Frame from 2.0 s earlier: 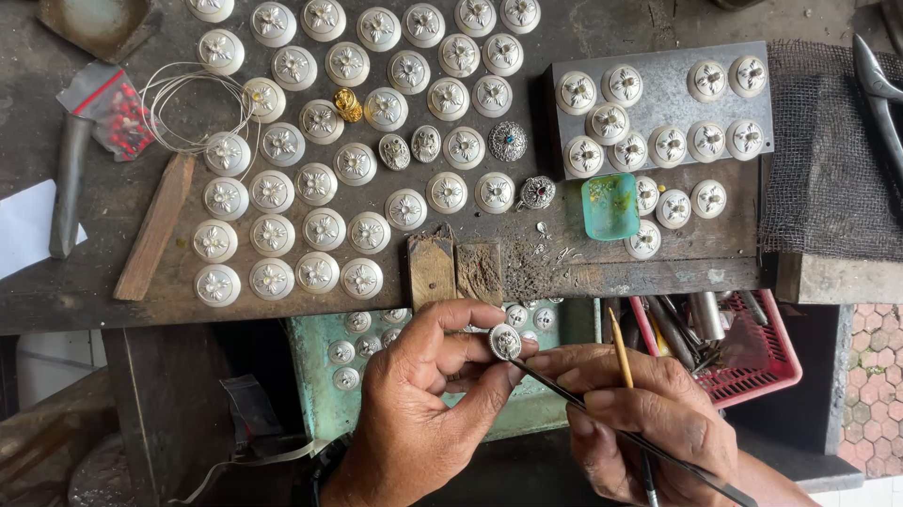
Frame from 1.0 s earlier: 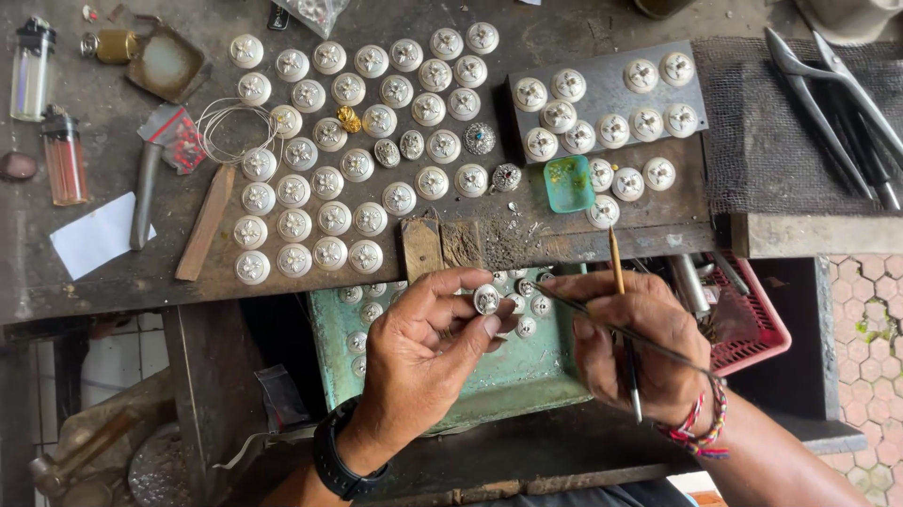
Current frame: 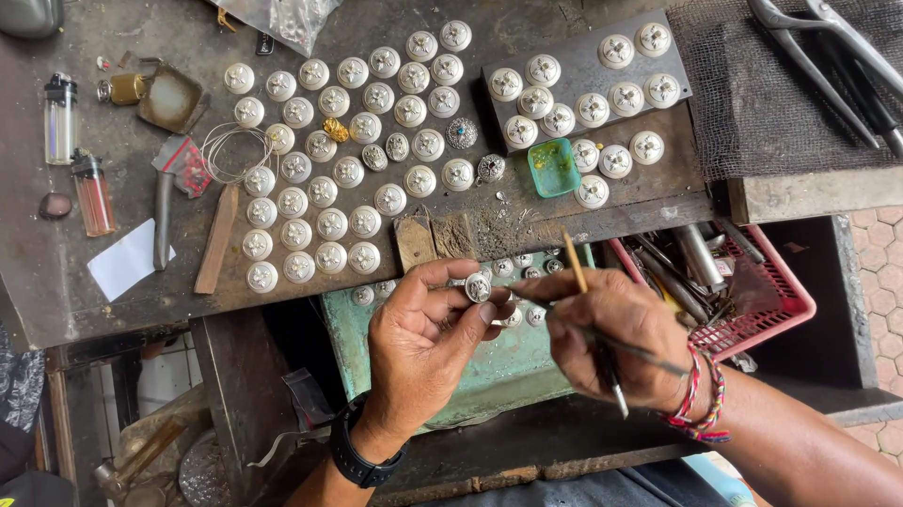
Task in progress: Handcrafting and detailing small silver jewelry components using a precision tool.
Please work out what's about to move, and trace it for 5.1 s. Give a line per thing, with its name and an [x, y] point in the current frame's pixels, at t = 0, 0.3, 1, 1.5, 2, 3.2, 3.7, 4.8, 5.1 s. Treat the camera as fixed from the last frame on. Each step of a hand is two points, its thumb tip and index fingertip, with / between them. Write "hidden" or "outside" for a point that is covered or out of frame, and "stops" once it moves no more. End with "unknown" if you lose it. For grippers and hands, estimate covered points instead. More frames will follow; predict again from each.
metal tweezers: [600, 335] [567, 354] [562, 352] [562, 350] [558, 354] [573, 352] [597, 337] [574, 344] [563, 353]
thin wooden-handled brush: [595, 324] [564, 338] [561, 337] [560, 335] [556, 336] [571, 336] [594, 322] [571, 324] [564, 331]
right hand: [556, 332]/[557, 333] [535, 345]/[530, 338] [532, 345]/[527, 338] [531, 346]/[525, 331] [526, 345]/[520, 333] [539, 344]/[539, 341] [559, 328]/[555, 325] [537, 330]/[535, 334] [528, 345]/[531, 336]

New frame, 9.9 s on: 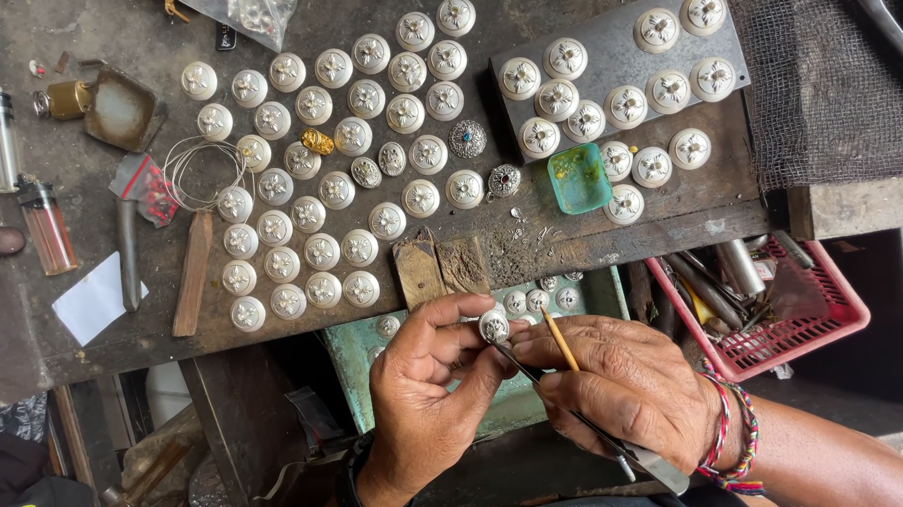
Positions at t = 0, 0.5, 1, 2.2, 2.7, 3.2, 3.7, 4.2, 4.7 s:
ornate oval silver jewelry piece: [494, 327] [495, 327] [497, 330] hidden hidden [485, 339] [476, 326] stops
metal tweezers: [590, 421] [631, 416] outside [885, 83] stops
thin wooden-handled brush: [587, 393] [629, 385] outside [668, 230] [659, 223] [675, 241] [585, 377] [556, 383] [554, 382]
right hand: [545, 413]/[552, 389] [590, 411]/[591, 385] outside [640, 223]/[627, 194] [636, 213]/[625, 186] [643, 231]/[638, 203] [582, 400]/[580, 364] [543, 403]/[543, 376] [538, 407]/[541, 377]

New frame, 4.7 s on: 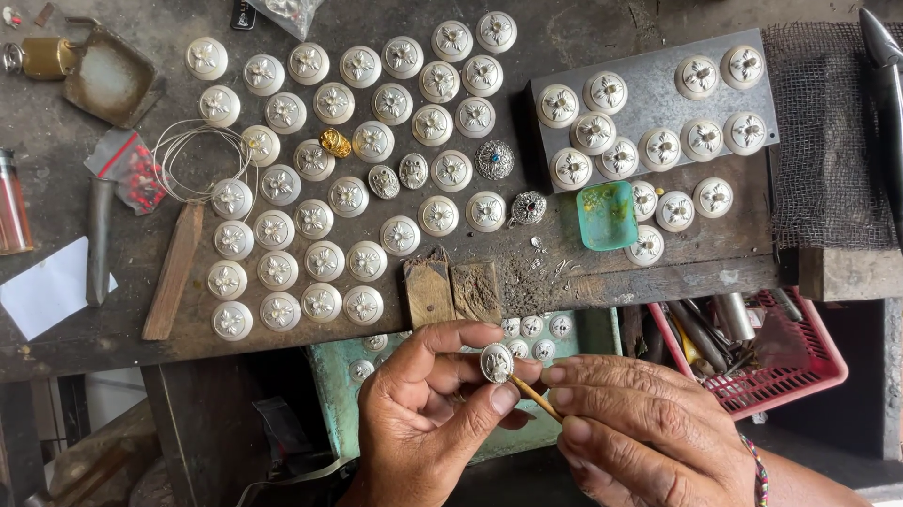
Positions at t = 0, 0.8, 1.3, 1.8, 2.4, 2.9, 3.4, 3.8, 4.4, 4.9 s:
ornate oval silver jewelry piece: [497, 362] [469, 368] [490, 361] [496, 364] stops
metal tweezers: [897, 162] [897, 162] outside [750, 353] [651, 344] [655, 331] [653, 317] [637, 321] [649, 319] [644, 316]
thin wooden-handled brush: [586, 437] [821, 392] outside [763, 331] [672, 316] [673, 311] [668, 300] [653, 303] [666, 301] [659, 297]
left hand: [510, 390]/[497, 338] [470, 396]/[465, 344] [504, 388]/[491, 336] [514, 381]/[497, 336] [504, 389]/[491, 340] [505, 390]/[493, 340] [506, 391]/[493, 342] [506, 399]/[494, 344] [497, 406]/[494, 347] [496, 405]/[493, 347]
right hand: [564, 461]/[574, 432] [794, 385]/[769, 321] outside [696, 312]/[735, 308] [627, 323]/[629, 293] [621, 311]/[631, 285] [612, 293]/[630, 270] [600, 292]/[614, 275] [608, 295]/[626, 273] [604, 293]/[621, 272]

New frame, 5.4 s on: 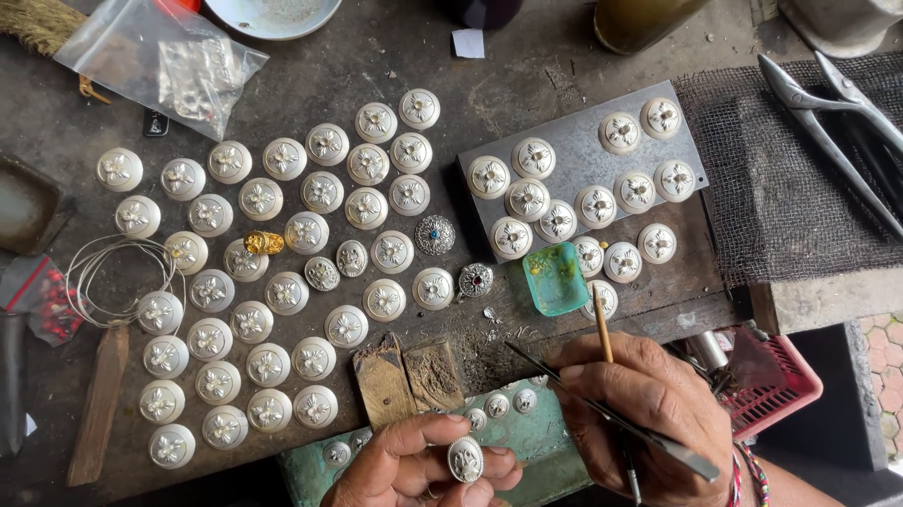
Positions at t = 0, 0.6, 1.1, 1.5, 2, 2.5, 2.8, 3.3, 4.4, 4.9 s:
ornate oval silver jewelry piece: [466, 459] [464, 458] [463, 456] [470, 451] [463, 455] [458, 453] [462, 452] [462, 448] [517, 413] [511, 380]
metal tweezers: [611, 413] [614, 420] [608, 411] [635, 438] [626, 435] [651, 410] [671, 433] [597, 472] outside outside
thin wooden-handled brush: [615, 394] [619, 399] [614, 395] [625, 404] [624, 407] [651, 398] [665, 407] [681, 484] outside hidden
left hand: [476, 497]/[460, 436] [481, 491]/[461, 432] [481, 486]/[460, 429] [484, 474]/[467, 424] [484, 481]/[465, 425] [480, 480]/[461, 428] [480, 484]/[463, 426] [473, 497]/[463, 429] [578, 464]/[546, 417] [551, 429]/[529, 387]
right hand: [570, 404]/[573, 377] [569, 408]/[577, 381] [572, 402]/[572, 375] [596, 434]/[587, 395] [592, 430]/[584, 390] [603, 409]/[609, 375] [612, 416]/[611, 392] [636, 505]/[633, 473] outside outside/[848, 405]

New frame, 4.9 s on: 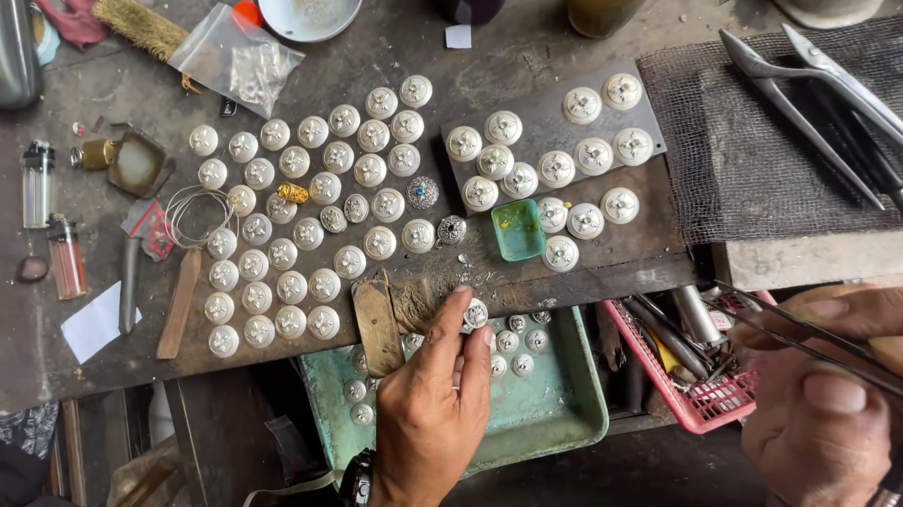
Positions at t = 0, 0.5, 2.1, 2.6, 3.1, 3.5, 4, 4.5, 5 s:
metal tweezers: [815, 341] [799, 361] [632, 323] [531, 387] [477, 368] [465, 364] [469, 363] [490, 374] [460, 461]
thin wooden-handled brush: hidden hidden [646, 390] [549, 360] [493, 356] [481, 352] [481, 352] [497, 353] [472, 441]
left hand: [487, 339]/[463, 297] [483, 330]/[449, 287] [395, 355]/[388, 373] [384, 358]/[381, 377] [397, 371]/[390, 390] [391, 368]/[388, 393] [385, 368]/[385, 394] [383, 371]/[372, 393] [377, 405]/[346, 401]
right hand: [841, 372]/[769, 344] [801, 379]/[765, 348] [632, 337]/[644, 303] [511, 384]/[516, 378] [464, 365]/[470, 350] [452, 358]/[460, 345] [455, 361]/[460, 345] [470, 366]/[472, 357] [440, 461]/[445, 445]

